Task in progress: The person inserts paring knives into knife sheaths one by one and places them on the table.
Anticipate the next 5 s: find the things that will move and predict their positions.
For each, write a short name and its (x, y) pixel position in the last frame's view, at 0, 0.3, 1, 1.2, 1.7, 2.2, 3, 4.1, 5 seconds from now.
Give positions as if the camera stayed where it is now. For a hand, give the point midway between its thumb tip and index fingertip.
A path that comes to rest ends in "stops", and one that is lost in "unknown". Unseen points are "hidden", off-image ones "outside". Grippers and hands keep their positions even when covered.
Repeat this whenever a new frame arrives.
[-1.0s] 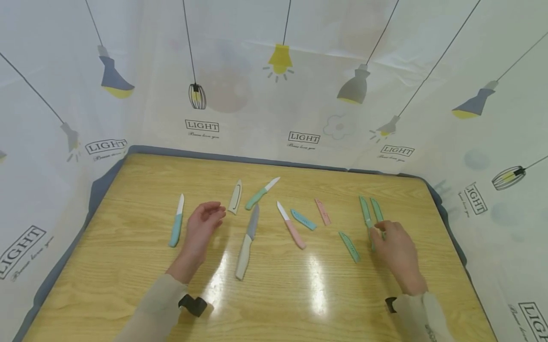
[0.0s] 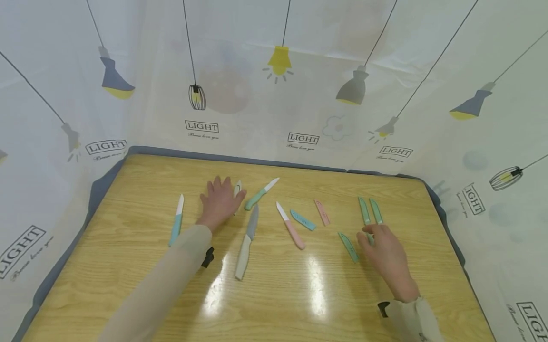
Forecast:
cream knife sheath: (236, 195) (236, 195) (236, 193) (235, 193) (232, 195) (222, 193) (225, 208) (207, 216) (210, 215)
cream-handled steel knife: (247, 242) (247, 242) (247, 242) (247, 242) (247, 242) (247, 242) (247, 242) (247, 242) (263, 244)
left hand: (239, 183) (241, 186) (239, 193) (233, 194) (230, 198) (226, 194) (228, 198) (210, 205) (213, 205)
right hand: (357, 229) (357, 229) (356, 231) (354, 231) (350, 230) (333, 227) (303, 235) (242, 254) (262, 244)

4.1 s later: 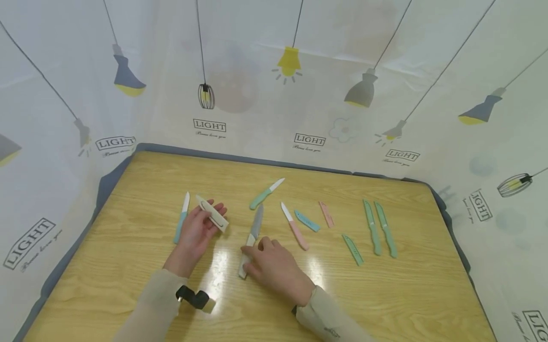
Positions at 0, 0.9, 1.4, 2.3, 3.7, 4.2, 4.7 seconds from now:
cream knife sheath: (213, 214) (215, 213) (217, 211) (220, 210) (235, 213) (245, 215) (248, 215)
cream-handled steel knife: (251, 240) (267, 243) (267, 244) (274, 244) (307, 257) (302, 259) (301, 257)
left hand: (215, 203) (218, 203) (219, 201) (222, 200) (238, 204) (247, 204) (249, 204)
right hand: (246, 252) (267, 244) (269, 250) (284, 249) (307, 256) (302, 256) (301, 255)

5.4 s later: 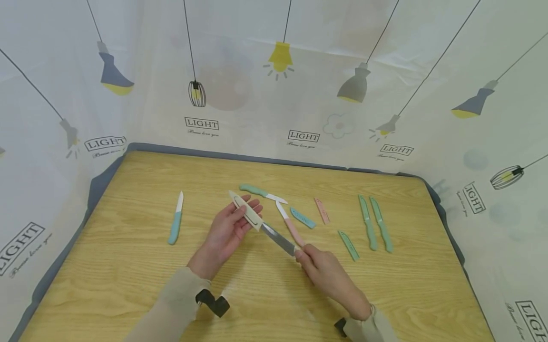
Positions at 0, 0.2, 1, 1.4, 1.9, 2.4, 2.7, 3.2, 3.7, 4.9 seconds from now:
cream knife sheath: (247, 211) (250, 211) (254, 212) (257, 213) (259, 214) (262, 214) (264, 214) (264, 214) (265, 215) (264, 219)
cream-handled steel knife: (297, 255) (297, 253) (294, 249) (293, 247) (292, 244) (290, 241) (290, 240) (289, 239) stops
left hand: (249, 200) (252, 200) (258, 203) (261, 204) (263, 205) (266, 205) (268, 206) stops
right hand: (296, 252) (295, 252) (293, 247) (292, 245) (291, 242) (289, 239) (289, 239) stops

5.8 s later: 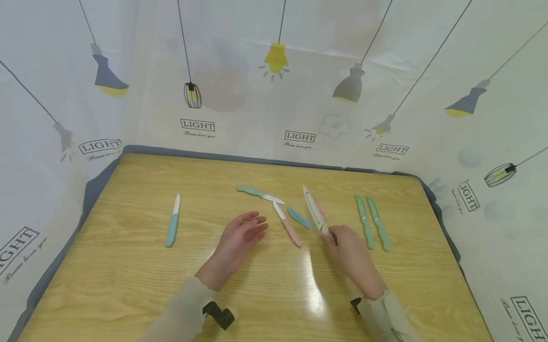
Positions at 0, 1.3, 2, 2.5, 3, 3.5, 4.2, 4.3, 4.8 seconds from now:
cream knife sheath: (314, 208) (378, 200) (385, 208) stops
cream-handled steel knife: (327, 234) (385, 222) (394, 226) stops
left hand: (259, 215) (237, 214) (235, 215) (234, 212) (235, 211) (270, 203) (305, 212) (308, 212) (313, 217)
right hand: (323, 234) (378, 223) (390, 229) (391, 227) (388, 221) (374, 223) (362, 223) stops

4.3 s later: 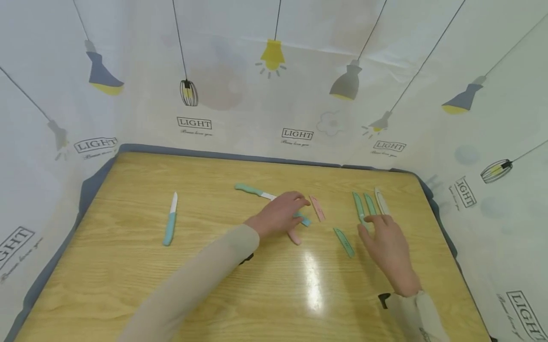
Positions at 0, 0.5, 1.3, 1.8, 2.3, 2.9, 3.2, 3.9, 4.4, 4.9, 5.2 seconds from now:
blue knife sheath: (300, 218) (304, 219) (308, 221) (301, 209) (268, 208) (253, 218) (264, 223) (269, 226) (266, 225) (266, 220) (262, 221)
left hand: (306, 210) (310, 215) (304, 228) (300, 213) (274, 206) (262, 215) (272, 221) (278, 225) (270, 215) (248, 206) (258, 212)
right hand: (359, 221) (358, 220) (356, 218) (355, 217) (349, 218) (340, 220) (320, 220) (282, 222) (281, 222) (280, 222) (276, 223)

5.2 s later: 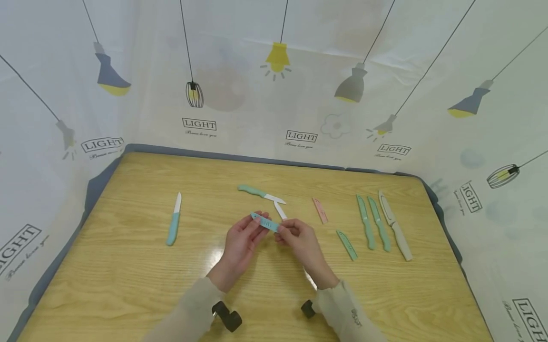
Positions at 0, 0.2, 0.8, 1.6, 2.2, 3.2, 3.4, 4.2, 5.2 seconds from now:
blue knife sheath: (265, 222) (265, 222) (243, 222) (234, 220) (204, 225) (131, 235) (129, 234) (149, 222) (214, 211)
blue-handled knife with white blade: (175, 219) (175, 219) (175, 219) (175, 219) (175, 219) (175, 219) (174, 218) (194, 222) (278, 231)
left hand: (261, 213) (261, 213) (241, 206) (234, 202) (207, 209) (129, 218) (127, 216) (150, 204) (212, 195)
right hand: (279, 225) (278, 225) (298, 221) (309, 220) (279, 207) (180, 218) (177, 219) (205, 224) (279, 231)

